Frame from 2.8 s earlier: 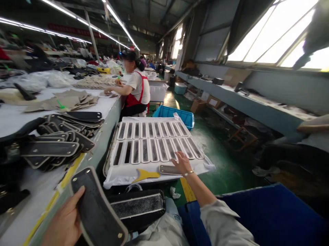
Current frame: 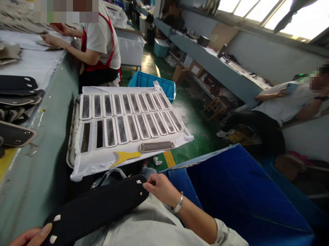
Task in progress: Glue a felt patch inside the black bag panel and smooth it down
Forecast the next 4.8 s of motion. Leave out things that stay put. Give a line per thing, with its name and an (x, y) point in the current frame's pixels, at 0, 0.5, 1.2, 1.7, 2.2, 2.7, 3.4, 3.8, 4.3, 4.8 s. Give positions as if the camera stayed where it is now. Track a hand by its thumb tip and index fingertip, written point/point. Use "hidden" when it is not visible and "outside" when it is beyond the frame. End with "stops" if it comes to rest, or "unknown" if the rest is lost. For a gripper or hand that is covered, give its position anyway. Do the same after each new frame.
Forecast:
black oblong bag panel: (95, 208) (96, 211) (103, 203) (99, 204) (100, 204) (100, 205) (86, 209) (85, 210) (86, 213) (96, 207)
right hand: (146, 185)/(149, 189) (144, 185)/(149, 189) (141, 182)/(149, 186) (138, 184)/(148, 187) (139, 184)/(149, 187) (138, 184)/(148, 187) outside/(35, 225) outside/(40, 223) (108, 220)/(98, 187) (114, 219)/(104, 186)

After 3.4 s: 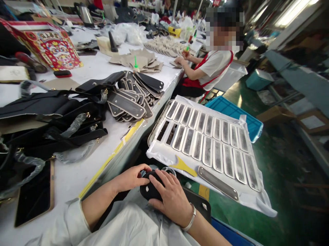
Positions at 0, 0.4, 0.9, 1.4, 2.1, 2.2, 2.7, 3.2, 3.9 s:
black oblong bag panel: (175, 195) (173, 195) (171, 197) (172, 197) (175, 199) (175, 200) (175, 203) (183, 205) (173, 198)
left hand: (149, 181)/(151, 173) (144, 189)/(151, 171) (145, 191)/(154, 168) (151, 201)/(160, 175) (194, 220)/(202, 198) (192, 218)/(202, 198) (196, 209)/(205, 199) (165, 210)/(174, 182) (168, 210)/(172, 183)
right hand: (149, 203)/(149, 177) (149, 203)/(148, 177) (180, 219)/(181, 184) (182, 222)/(184, 188) (220, 218)/(220, 227) (217, 218)/(218, 228) (213, 218)/(218, 228) (196, 233)/(204, 197) (171, 220)/(179, 182)

